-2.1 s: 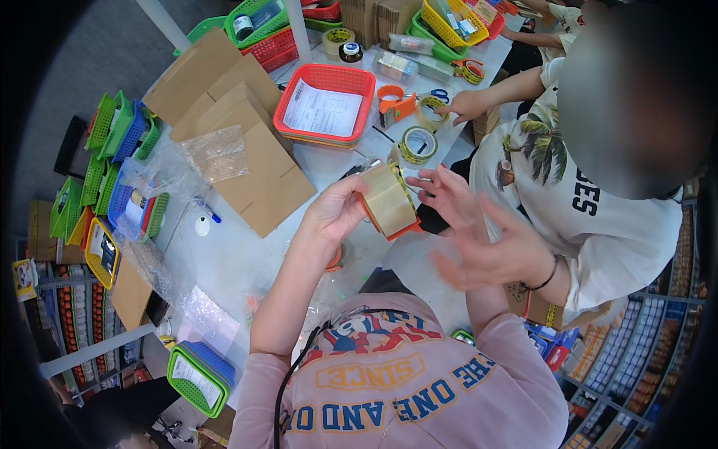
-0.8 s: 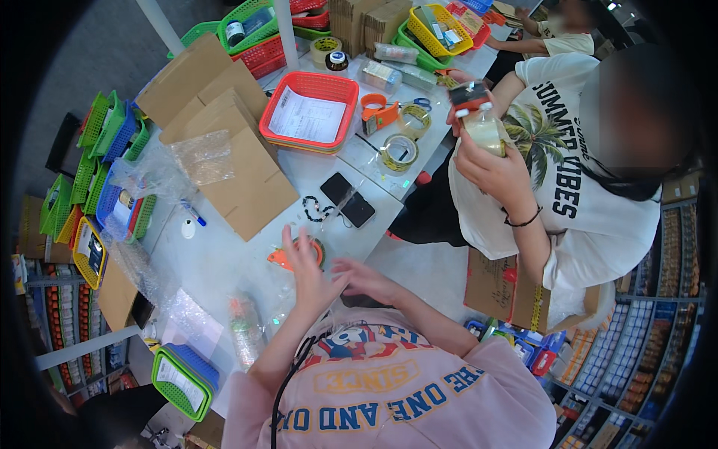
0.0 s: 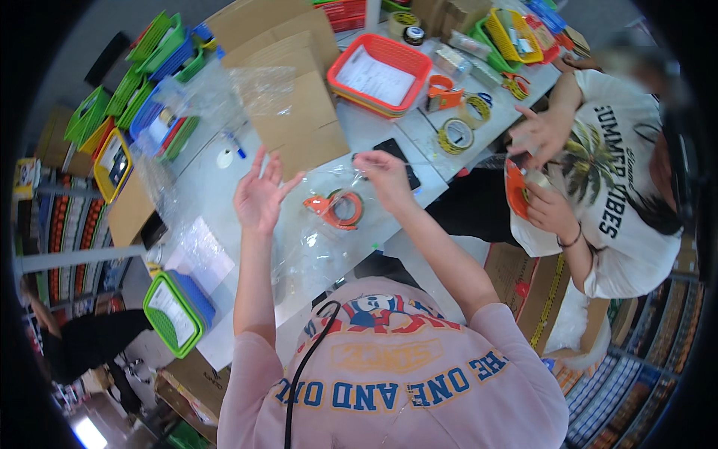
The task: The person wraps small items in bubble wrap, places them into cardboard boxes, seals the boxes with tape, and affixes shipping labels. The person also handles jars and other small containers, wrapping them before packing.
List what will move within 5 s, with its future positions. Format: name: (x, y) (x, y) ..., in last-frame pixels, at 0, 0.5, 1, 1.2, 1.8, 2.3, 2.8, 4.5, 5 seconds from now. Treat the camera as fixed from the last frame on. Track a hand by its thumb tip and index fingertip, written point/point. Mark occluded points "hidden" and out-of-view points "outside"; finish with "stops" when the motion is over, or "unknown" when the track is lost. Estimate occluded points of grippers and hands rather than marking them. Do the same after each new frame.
crumpled strip of clear tape: (328, 173) (300, 225) (299, 272) (301, 261) (304, 276) (312, 262) (311, 225) (330, 147) (350, 158)
orange dispenser with yellow fragile tape: (338, 209) (338, 209) (338, 209) (338, 209) (338, 209) (338, 209) (338, 209) (340, 203) (340, 226)
bubble-wrapped bottle: (257, 273) (257, 273) (263, 259) (263, 260) (274, 256) (248, 257) (236, 268) stops
left hand: (251, 176)/(264, 149) (246, 221)/(237, 209) (282, 286)/(242, 256) (281, 286)/(239, 254) (284, 282)/(252, 248) (265, 278)/(225, 248) (302, 206)/(301, 204) (319, 151)/(316, 149) (343, 154)/(339, 140)
right hand: (357, 163)/(356, 156) (393, 168)/(355, 188) (339, 208)/(301, 225) (334, 238)/(310, 254) (276, 290)/(290, 253) (311, 273)/(314, 265) (305, 231)/(302, 226) (328, 224)/(337, 216) (357, 201)/(362, 183)

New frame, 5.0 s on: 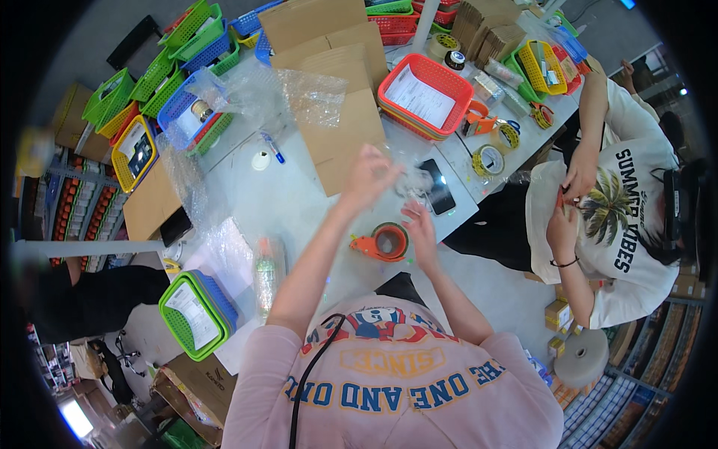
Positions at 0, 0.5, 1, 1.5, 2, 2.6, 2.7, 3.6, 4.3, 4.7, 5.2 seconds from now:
crumpled strip of clear tape: (406, 180) (447, 217) (464, 220) (442, 197) (451, 213) (470, 231) (480, 235) (505, 218) (496, 198) (492, 212) (513, 222)
left hand: (401, 175)/(395, 160) (435, 231)/(417, 185) (449, 214)/(451, 183) (421, 182)/(415, 204) (431, 240)/(433, 185) (467, 237)/(463, 201) (472, 246)/(478, 217) (502, 247)/(507, 212) (496, 190)/(491, 186) (496, 201)/(491, 201) (511, 233)/(512, 218)
right hand: (406, 221)/(410, 203) (463, 224)/(459, 214) (473, 265)/(482, 241) (462, 192)/(459, 186) (474, 201)/(473, 171) (488, 239)/(498, 200) (503, 236)/(518, 200) (518, 213)/(507, 201) (508, 210)/(502, 195) (497, 209)/(486, 199) (528, 211)/(516, 212)

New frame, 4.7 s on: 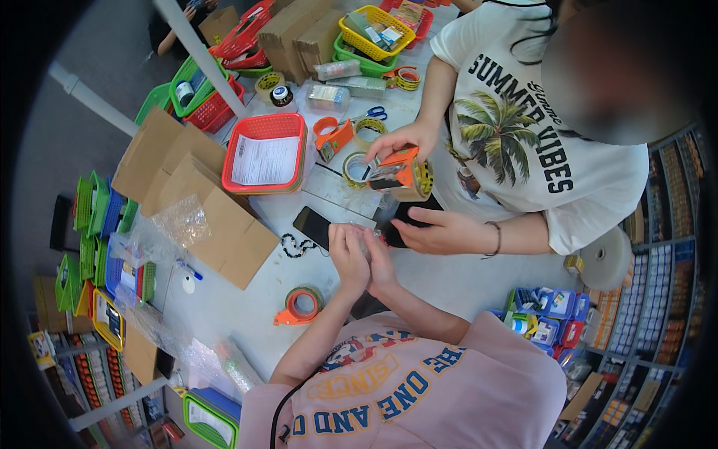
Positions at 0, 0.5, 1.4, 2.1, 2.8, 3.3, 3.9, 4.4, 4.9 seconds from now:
crumpled strip of clear tape: (363, 239) (391, 235) (397, 230) (419, 239) (445, 220) (438, 251) (317, 274) outside outside
left hand: (357, 229)/(356, 229) (390, 251)/(384, 234) (391, 234)/(378, 202) (407, 216)/(417, 223) (403, 240)/(405, 222) (436, 230)/(431, 208) (317, 291)/(313, 259) outside outside
right hand: (368, 231)/(354, 227) (408, 209)/(394, 220) (425, 220)/(402, 213) (473, 224)/(452, 217) (460, 219)/(444, 208) (450, 258)/(451, 246) (322, 309)/(309, 244) outside/(233, 448) outside/(227, 448)

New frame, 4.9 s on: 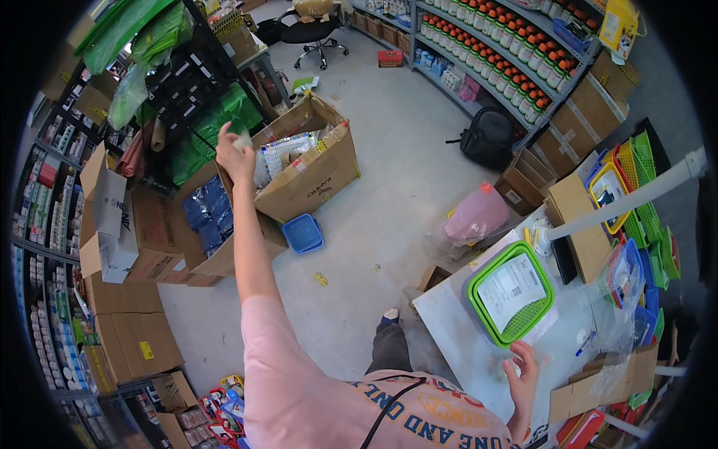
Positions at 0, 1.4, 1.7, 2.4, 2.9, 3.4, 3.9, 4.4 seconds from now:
left hand: (241, 147)/(230, 123) (349, 261)/(347, 259) (464, 329)/(466, 319) outside outside outside (527, 432)/(526, 429) (515, 366)/(536, 339)
right hand: (506, 365)/(513, 346) (504, 398)/(518, 384) outside outside outside outside unknown

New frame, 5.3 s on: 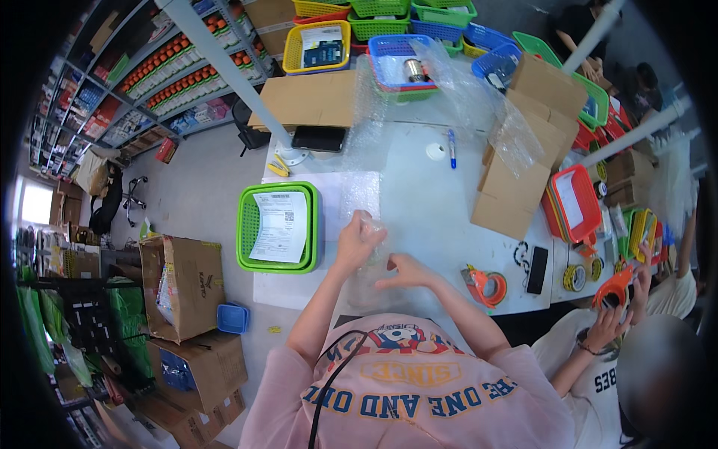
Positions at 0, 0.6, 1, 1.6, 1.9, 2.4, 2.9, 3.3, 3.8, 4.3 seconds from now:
bubble-wrapped bottle: (368, 245) (345, 265) stops
small brown cardboard box: (307, 100) (307, 100) (307, 93) (325, 83) (371, 91) (408, 239) (401, 244) (408, 243) (419, 240) (426, 260)
long bubble wrap sheet: (367, 118) (403, 138) (408, 124) (444, 111) (493, 135) (477, 134) stops
left hand: (382, 232)/(370, 216) (379, 220)/(369, 194) (334, 116)/(323, 125) (341, 123)/(326, 118) (377, 183)/(364, 162) (421, 229)/(385, 197) (417, 231)/(367, 195) (396, 230)/(378, 183) (395, 175)/(391, 178) (417, 208)/(415, 211)
right hand: (380, 279)/(379, 253) (374, 144)/(380, 139) (342, 114)/(355, 110) (435, 123)/(435, 112) (471, 125)/(488, 114) (422, 252)/(425, 240) (429, 249)/(436, 225) (435, 249)/(450, 215) (426, 306)/(429, 292) (425, 292)/(449, 256)

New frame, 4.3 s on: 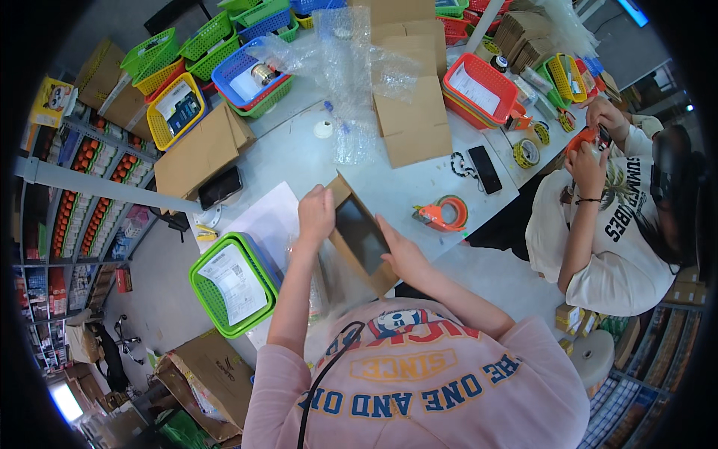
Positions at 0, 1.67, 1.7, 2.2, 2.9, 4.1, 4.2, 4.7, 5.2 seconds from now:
orange dispenser with yellow fragile tape: (443, 213) (386, 227) (382, 230) (371, 227) (396, 244) (454, 264) (455, 252) (412, 258) (416, 259)
small brown cardboard box: (361, 233) (372, 243) (369, 242) (359, 235) (374, 229) (368, 220) (375, 220) (366, 226) (369, 230)
left hand: (330, 192)/(331, 196) (346, 203)/(335, 193) (347, 203)/(336, 193) (342, 196)/(343, 197) (337, 189)/(327, 186) (402, 265)/(410, 251) (381, 277)/(393, 269) (378, 229)/(381, 229) (350, 209)/(343, 201)
right hand: (387, 259)/(384, 215) (391, 259)/(397, 221) (388, 261)/(392, 226) (384, 259)/(378, 230) (398, 264)/(396, 240) (459, 284)/(453, 261) (462, 281)/(457, 252) (422, 290)/(420, 260) (421, 284)/(418, 257)

